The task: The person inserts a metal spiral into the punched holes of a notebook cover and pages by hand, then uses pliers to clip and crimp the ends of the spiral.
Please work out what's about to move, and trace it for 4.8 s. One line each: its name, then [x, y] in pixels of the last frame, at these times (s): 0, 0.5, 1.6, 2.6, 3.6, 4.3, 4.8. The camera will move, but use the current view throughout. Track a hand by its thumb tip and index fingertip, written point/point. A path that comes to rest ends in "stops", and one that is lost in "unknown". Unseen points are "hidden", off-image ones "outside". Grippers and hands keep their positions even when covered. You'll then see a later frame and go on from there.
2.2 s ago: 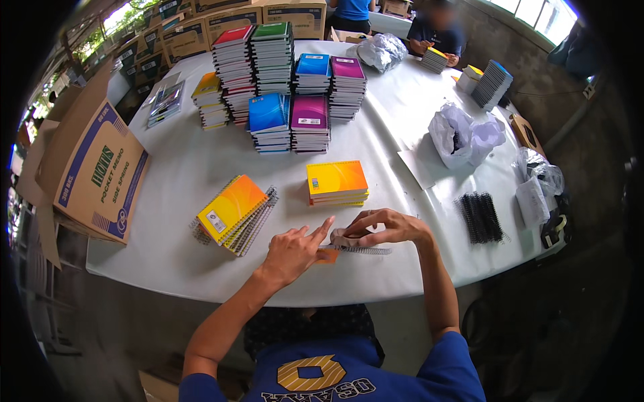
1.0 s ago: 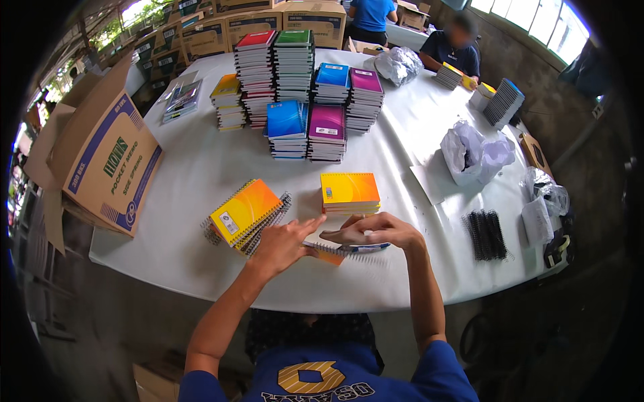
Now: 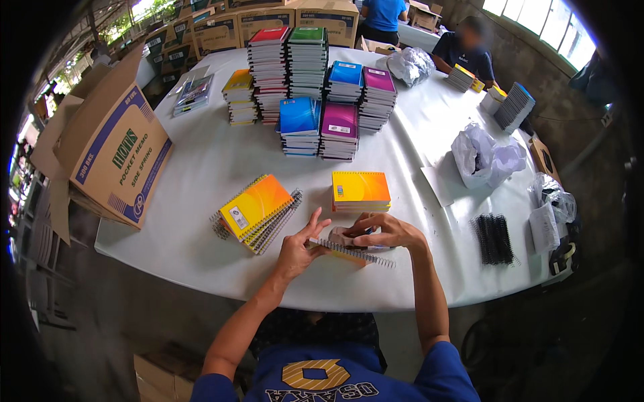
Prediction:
yellow-orange notebook: [340, 254] [336, 256] [327, 226] [242, 186] [254, 202] stops
blue-handled pliers: [376, 246] [376, 246] [343, 274] [380, 246] stops
brown rubber pad: [346, 238] [382, 227] [418, 228] stops
black metal spiral: [354, 253] [347, 254] [336, 227] [241, 186] [270, 211] stops
left hand: [331, 252]/[317, 207] [328, 256]/[333, 227] [324, 247]/[319, 218] [228, 199]/[231, 165] [247, 197]/[249, 188] [244, 175]/[235, 148] [326, 220]/[322, 181]
right hand: [361, 245]/[349, 236] [386, 237]/[384, 223] [343, 269]/[337, 274] [282, 179]/[276, 169] [277, 212]/[283, 210] [391, 184]/[402, 182] [393, 185]/[396, 188]

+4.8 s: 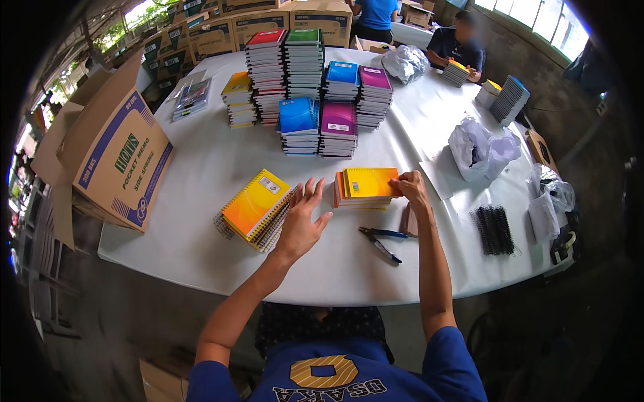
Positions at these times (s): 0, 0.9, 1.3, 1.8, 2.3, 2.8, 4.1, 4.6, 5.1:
yellow-orange notebook: [371, 182] [334, 254] [338, 256] [339, 253] [333, 250] [328, 250] [324, 265] [331, 261] [324, 261]
brown rubber pad: [410, 221] [410, 221] [410, 221] [410, 221] [410, 221] [410, 221] [355, 252] [349, 246] [332, 250]
black metal spiral: hidden hidden hidden [473, 223] [379, 247] [368, 251] [373, 272] [361, 266] [342, 262]
left hand: [329, 216]/[323, 178] [348, 259]/[349, 227] [348, 261]/[352, 234] [348, 256]/[353, 225] [347, 256]/[353, 226] [348, 258]/[358, 225] [336, 270]/[342, 227] [326, 265]/[327, 219] [320, 263]/[298, 215]
right hand: [392, 180]/[396, 183] [350, 259]/[351, 251] [479, 219]/[481, 214] [481, 209]/[478, 205] [366, 251]/[363, 242] [365, 256]/[367, 248] [371, 261]/[362, 253] [376, 249]/[356, 247] [353, 253]/[341, 250]

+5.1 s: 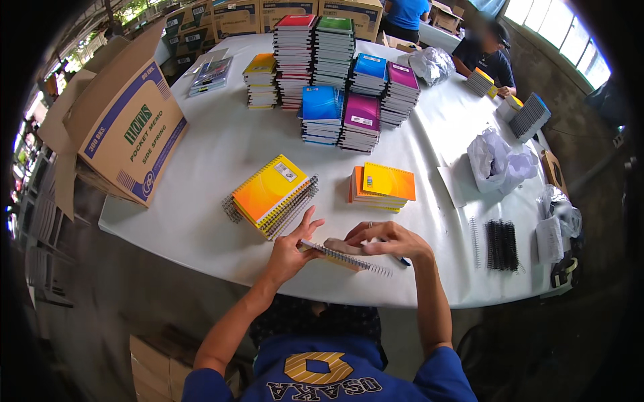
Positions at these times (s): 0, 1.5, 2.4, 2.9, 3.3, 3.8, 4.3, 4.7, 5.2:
yellow-orange notebook: [334, 257] [331, 215] [296, 161] [272, 181] [268, 189] stops
yellow-orange notebook: [388, 181] [388, 181] [388, 181] [389, 178] [342, 256] [331, 256] [331, 253] [335, 253] [328, 255]
blue-handled pliers: [402, 261] [350, 260] [380, 237] [387, 250] stops
brown rubber pad: [344, 247] [440, 229] stops
black metal spiral: [353, 260] [337, 219] [313, 172] [255, 173] stops
black metal spiral: [476, 242] [476, 242] [476, 242] [476, 242] [476, 242] [476, 242] [406, 248] [396, 253] [372, 262]
left hand: [328, 258]/[310, 206] [333, 238]/[328, 207] [296, 204]/[307, 168] [288, 233]/[295, 185] [332, 258]/[300, 211] [358, 259]/[366, 233] [361, 258]/[366, 233] [363, 261]/[370, 233] [361, 269]/[366, 246]
right hand: [364, 252]/[351, 247] [346, 273]/[341, 250] [381, 251]/[375, 235] [407, 180]/[413, 181] [357, 261]/[359, 256] [402, 245]/[404, 232] [392, 251]/[389, 238] [377, 260]/[374, 250] [381, 269]/[378, 256]

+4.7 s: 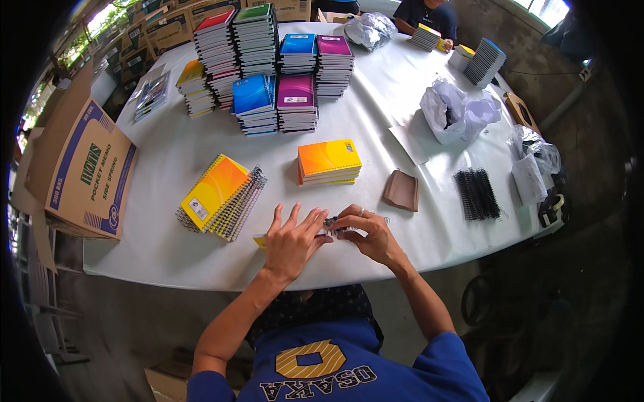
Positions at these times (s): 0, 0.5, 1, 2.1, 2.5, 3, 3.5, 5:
yellow-orange notebook: [292, 239] [286, 243] [290, 246] [304, 216] [304, 224] [302, 222] [308, 222] [279, 201]
blue-handled pliers: [335, 223] [335, 223] [335, 223] [335, 223] [335, 223] [335, 223] [335, 223] [324, 239]
brown rubber pad: [401, 190] [401, 190] [334, 231] [328, 204] [329, 200] [319, 203] [315, 202] [380, 196]
black metal spiral: [352, 226] [331, 241] [347, 246] [309, 225] [313, 218] [318, 216] [316, 216] [287, 202]
left hand: [326, 240]/[326, 210] [326, 250]/[327, 225] [308, 249]/[306, 205] [308, 216]/[309, 192] [307, 214]/[296, 162] [304, 219]/[279, 176] [300, 219]/[280, 177] [292, 219]/[281, 193]
right hand: [338, 237]/[332, 228] [347, 245]/[340, 233] [355, 234]/[336, 222] [356, 198]/[326, 197] [349, 192]/[325, 187] [336, 203]/[322, 197] [326, 202]/[312, 195] [333, 236]/[317, 229]

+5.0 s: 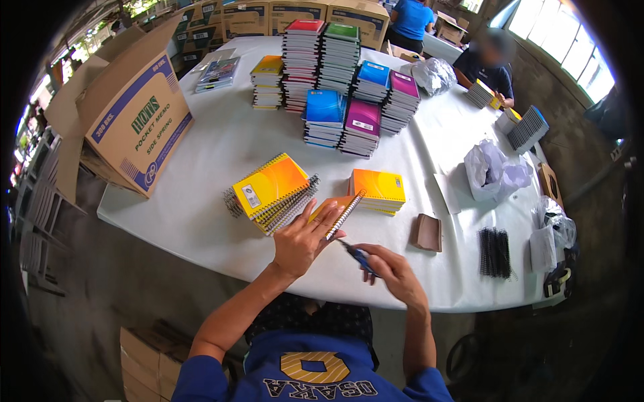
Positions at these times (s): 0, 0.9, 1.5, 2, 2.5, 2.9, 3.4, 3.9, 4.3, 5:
yellow-orange notebook: [336, 212] [257, 169] [267, 185] [271, 182] stops
yellow-orange notebook: [378, 185] [378, 185] [378, 185] [378, 185] [378, 185] [378, 185] [381, 185] [391, 186] [389, 183] [382, 174]
blue-handled pliers: [360, 258] [389, 247] stops
black metal spiral: [345, 215] [236, 164] [283, 196] stops
left hand: [339, 232]/[338, 205] [245, 125]/[268, 126] [281, 166]/[285, 138] [275, 165]/[275, 152] [269, 158]/[266, 169] [263, 154]/[257, 131] [349, 206]/[341, 178] [389, 171]/[372, 151] [396, 163]/[387, 155] [388, 197]/[384, 197]
right hand: [371, 257]/[358, 247] [289, 186]/[281, 169] [304, 186]/[305, 182] [283, 214]/[284, 202] [282, 211]/[289, 205] [394, 182]/[405, 181] [398, 184]/[400, 192] [424, 198]/[426, 195] [410, 202]/[394, 199] [388, 167]/[391, 164]

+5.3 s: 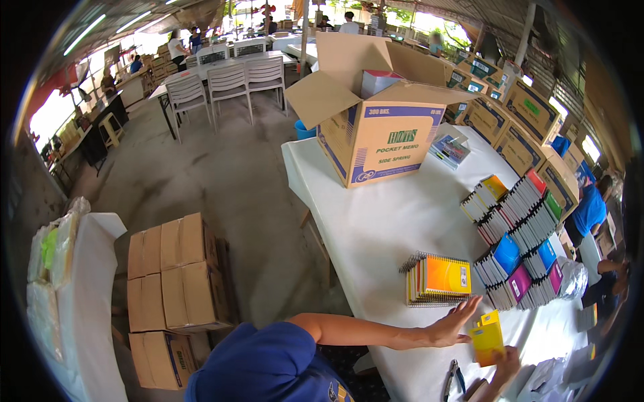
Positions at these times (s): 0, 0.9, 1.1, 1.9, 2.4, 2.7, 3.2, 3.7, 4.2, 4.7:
yellow-orange notebook: [487, 338] [428, 345] stops
left hand: [464, 338]/[478, 297] [431, 374]/[465, 356] [432, 368]/[453, 354] [440, 371]/[456, 354] [441, 371]/[455, 353] [441, 371]/[457, 352] [440, 371]/[455, 352] [441, 369]/[451, 351] [441, 369]/[452, 352] [441, 371]/[446, 355]
right hand: [494, 351]/[499, 350] [436, 364]/[441, 356] [456, 379]/[465, 369] outside [485, 394]/[499, 394] [483, 391]/[498, 390] [467, 384]/[486, 376] [454, 372]/[455, 365] [458, 371]/[460, 367] [453, 375]/[455, 369]

